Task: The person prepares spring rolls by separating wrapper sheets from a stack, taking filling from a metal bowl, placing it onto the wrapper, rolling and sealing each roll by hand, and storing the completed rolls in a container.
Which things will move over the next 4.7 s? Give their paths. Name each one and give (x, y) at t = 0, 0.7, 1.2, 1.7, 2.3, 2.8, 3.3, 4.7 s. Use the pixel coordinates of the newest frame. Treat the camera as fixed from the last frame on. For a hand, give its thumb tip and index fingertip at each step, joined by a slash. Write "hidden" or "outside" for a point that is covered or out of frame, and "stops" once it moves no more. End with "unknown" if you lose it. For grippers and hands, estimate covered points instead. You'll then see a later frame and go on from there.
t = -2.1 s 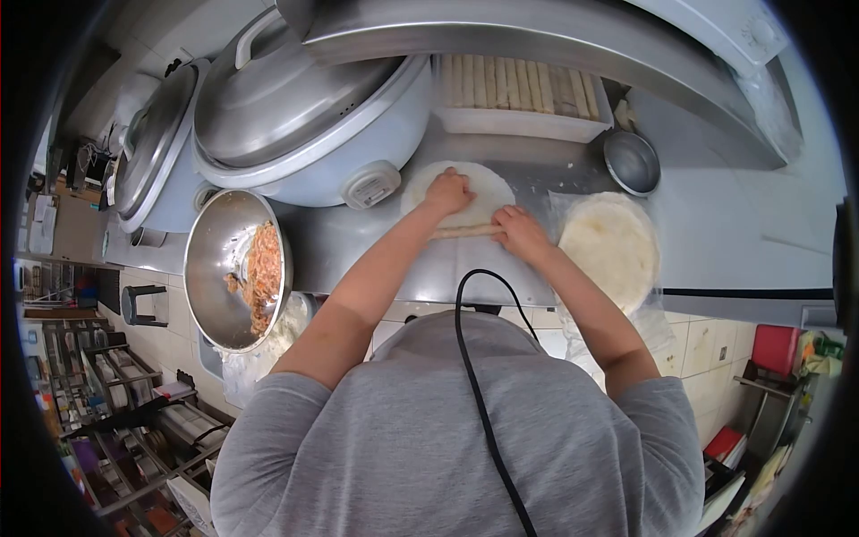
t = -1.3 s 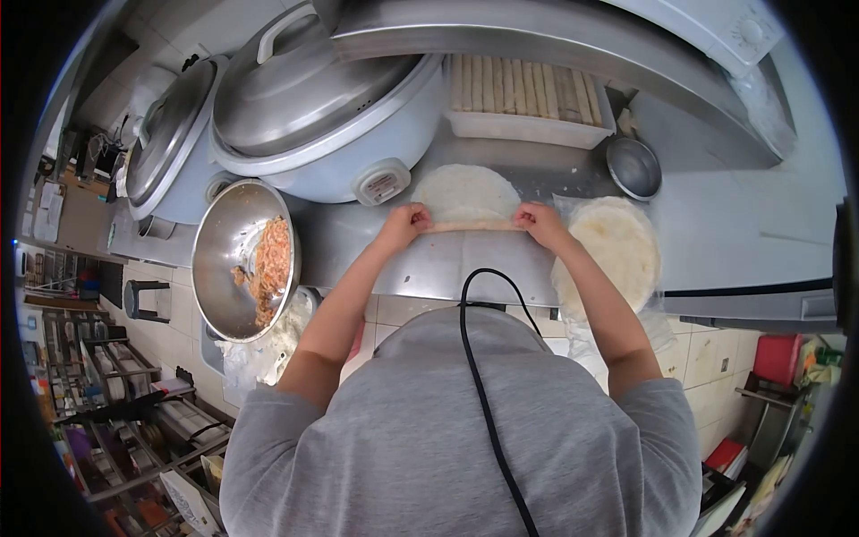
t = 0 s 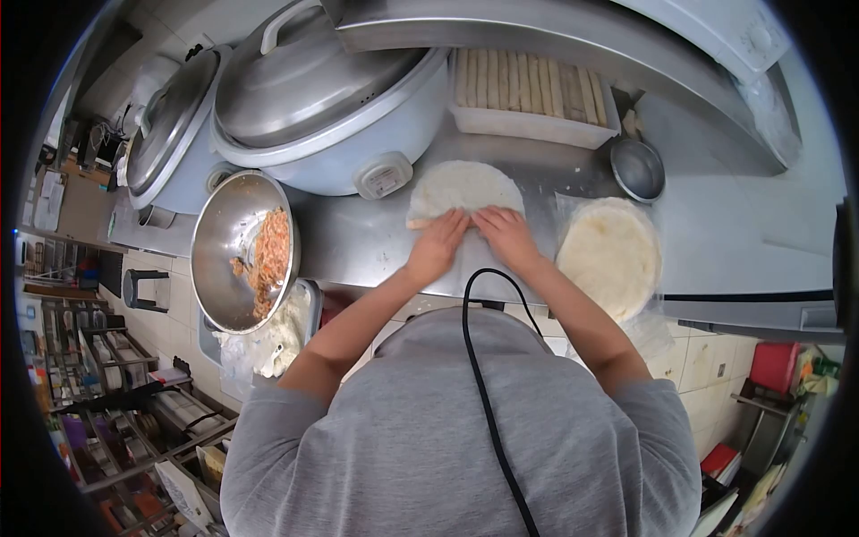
spring roll in thin wrapper: (466, 204) (467, 199) (470, 175) (473, 233) (450, 231) (440, 235) (447, 235) (471, 240)
left hand: (456, 243)/(465, 222) (440, 230)/(435, 200) (458, 185)/(456, 161) (457, 245)/(460, 228) (435, 245)/(434, 227) (434, 243)/(433, 230) (433, 245)/(432, 232) (451, 251)/(460, 236)
right hand: (486, 232)/(479, 219) (504, 228)/(495, 206) (496, 184)/(487, 171) (595, 173)/(615, 159) (476, 238)/(469, 217) (452, 259)/(426, 222) (461, 256)/(441, 216) (497, 246)/(493, 235)

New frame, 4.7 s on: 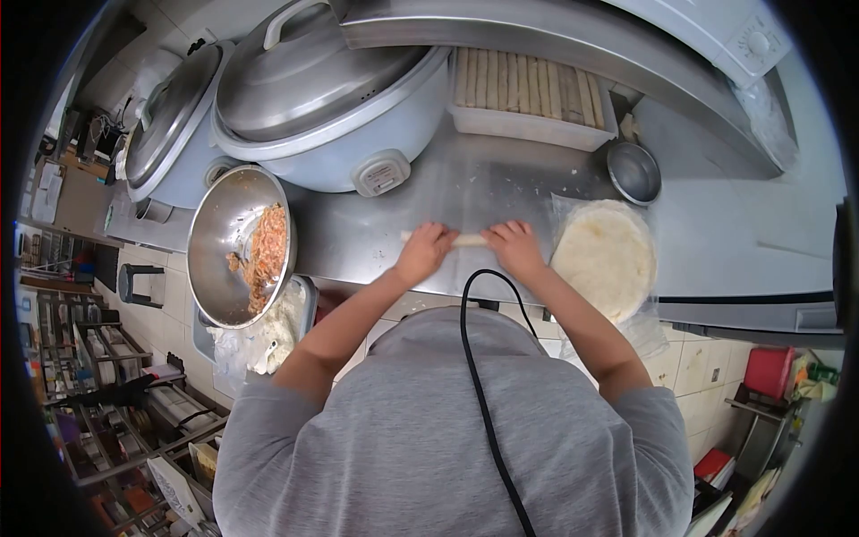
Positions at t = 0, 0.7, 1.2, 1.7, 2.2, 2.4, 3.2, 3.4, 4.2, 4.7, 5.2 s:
spring roll in thin wrapper: (467, 239) (469, 211) (440, 220) (425, 227) (420, 226) (380, 229) (391, 209) (386, 210) (408, 206) (441, 213) (474, 203)
left hand: (447, 250)/(456, 235) (490, 218)/(490, 201) (471, 224)/(474, 224) (462, 230)/(454, 237) (456, 227)/(449, 239) (299, 152)/(327, 206) (424, 206)/(426, 190) (415, 208)/(422, 203) (437, 192)/(430, 213) (399, 202)/(401, 195) (406, 232)/(400, 221)
right hand: (493, 246)/(489, 234) (473, 212)/(468, 197) (432, 253)/(439, 219) (425, 295)/(430, 232) (434, 295)/(426, 225) (440, 237)/(435, 171) (389, 208)/(376, 196) (394, 210)/(391, 197) (408, 245)/(415, 192) (469, 249)/(461, 223) (472, 198)/(473, 192)

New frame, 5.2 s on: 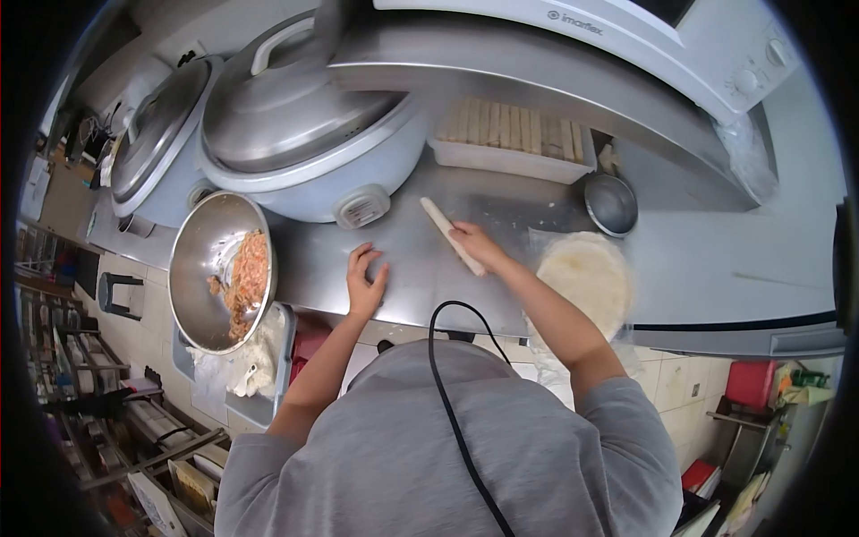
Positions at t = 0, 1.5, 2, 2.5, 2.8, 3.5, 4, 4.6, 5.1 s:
round wrapper sheet: hidden (581, 296) (586, 298) (595, 292) (586, 295) (694, 317) (601, 272) (423, 251) (421, 253)
left hand: (385, 266)/(379, 255) (386, 265)/(386, 259) (517, 257)/(517, 249) (555, 263)/(551, 254) (551, 258)/(555, 256) (562, 306)/(578, 292) (584, 277)/(591, 220) (401, 217)/(408, 205) (371, 300)/(388, 282)
right hand: (450, 232)/(451, 225) (553, 291)/(559, 286) (557, 286)/(565, 286) (581, 296)/(586, 294) (598, 301)/(605, 297) (731, 320)/(736, 308) (635, 227)/(627, 223) (491, 227)/(486, 207) (484, 289)/(469, 286)

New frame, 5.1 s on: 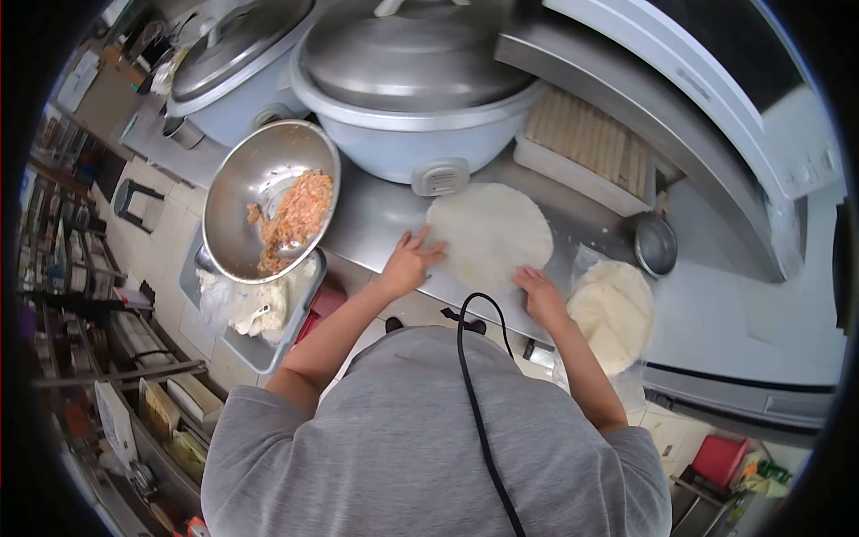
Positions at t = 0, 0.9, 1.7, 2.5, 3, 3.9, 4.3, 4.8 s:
portion of orange minced filling: hidden hidden hidden hidden (290, 241) (319, 224) (484, 239) (485, 243)
left hand: (421, 270)/(443, 258) (225, 263)/(217, 240) (226, 263)/(214, 240) (227, 262)/(217, 241) (227, 261)/(220, 241) (223, 259)/(217, 245) (405, 232)/(412, 214) (473, 250)/(479, 243)
right hand: (531, 290)/(518, 283) (288, 232)/(294, 229) (281, 236)/(273, 238) (293, 262)/(292, 251) (300, 252)/(299, 247) (321, 230)/(321, 234) (494, 219)/(488, 213) (498, 255)/(491, 250)

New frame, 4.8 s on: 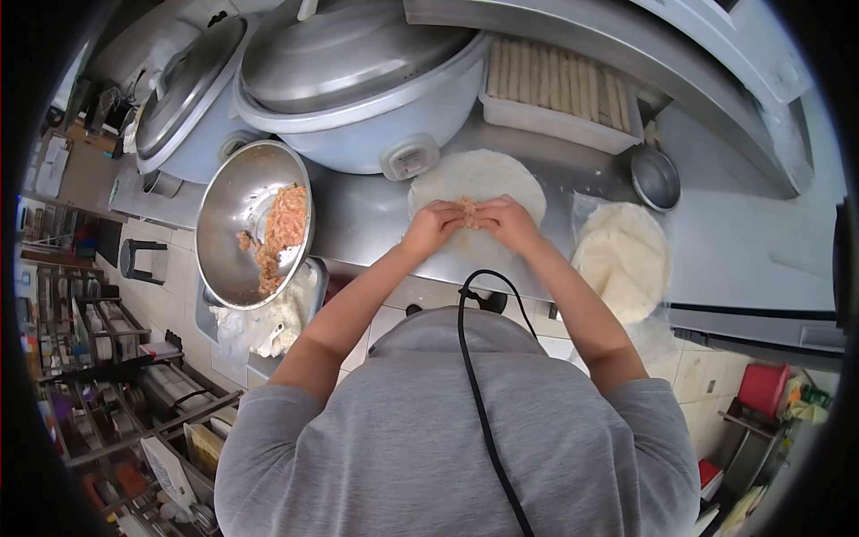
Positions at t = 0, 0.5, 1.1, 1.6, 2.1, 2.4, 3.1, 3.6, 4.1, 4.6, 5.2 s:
portion of orange minced filling: (470, 213) hidden hidden hidden hidden (418, 227) (471, 215) (466, 220) (450, 218) (446, 213) (436, 213)
left hand: (460, 224)/(464, 215) (216, 283)/(210, 277) (225, 281)/(221, 275) (225, 281)/(221, 276) (226, 281)/(224, 275) (223, 281)/(221, 274) (462, 226)/(465, 214) (460, 228)/(463, 207) (445, 224)/(444, 215) (442, 230)/(444, 206) (428, 217)/(428, 212)
right hand: (487, 222)/(479, 219) (301, 226)/(293, 223) (286, 276)/(283, 277) (272, 282)/(272, 279) (282, 290)/(275, 288) (315, 206)/(314, 209) (478, 228)/(476, 216) (472, 225)/(469, 213) (454, 230)/(452, 218) (456, 225)/(454, 212) (443, 220)/(442, 211)

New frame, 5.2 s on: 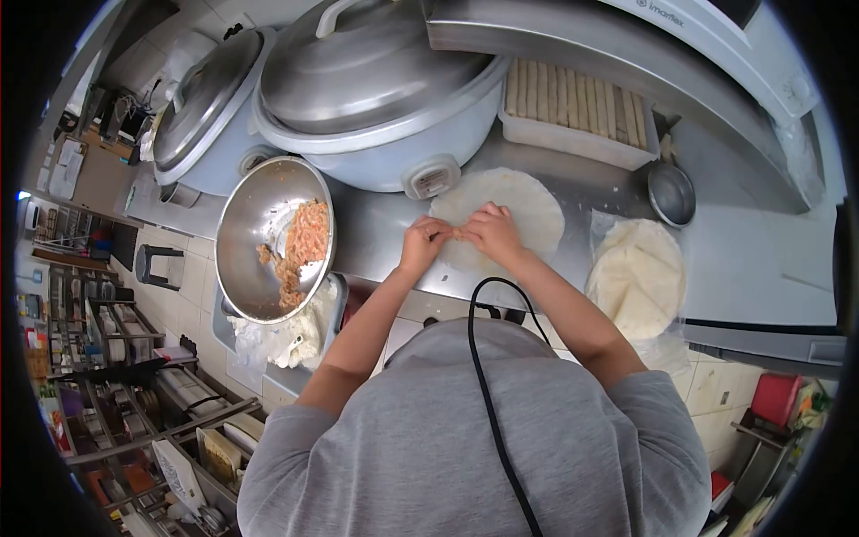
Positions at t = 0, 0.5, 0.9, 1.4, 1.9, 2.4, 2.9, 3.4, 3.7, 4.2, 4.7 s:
portion of orange minced filling: (458, 234) (463, 234) (483, 234) (504, 237) (509, 233) (511, 235) (511, 235) (495, 234) (493, 234) (499, 234) (503, 233)
left hand: (449, 236)/(449, 231) (457, 235)/(454, 225) (485, 236)/(483, 227) (510, 237)/(509, 229) (527, 235)/(526, 227) (535, 232)/(535, 226) (530, 239)/(536, 224) (457, 244)/(459, 217) (453, 247)/(455, 223) (449, 232)/(449, 224) (446, 227)/(450, 225)
right hand: (464, 239)/(462, 230) (464, 236)/(467, 222) (486, 242)/(488, 230) (512, 243)/(514, 232) (528, 237)/(530, 231) (542, 237)/(542, 229) (544, 241)/(542, 222) (482, 228)/(477, 219) (518, 239)/(517, 229) (527, 255)/(528, 250) (533, 267)/(533, 262)

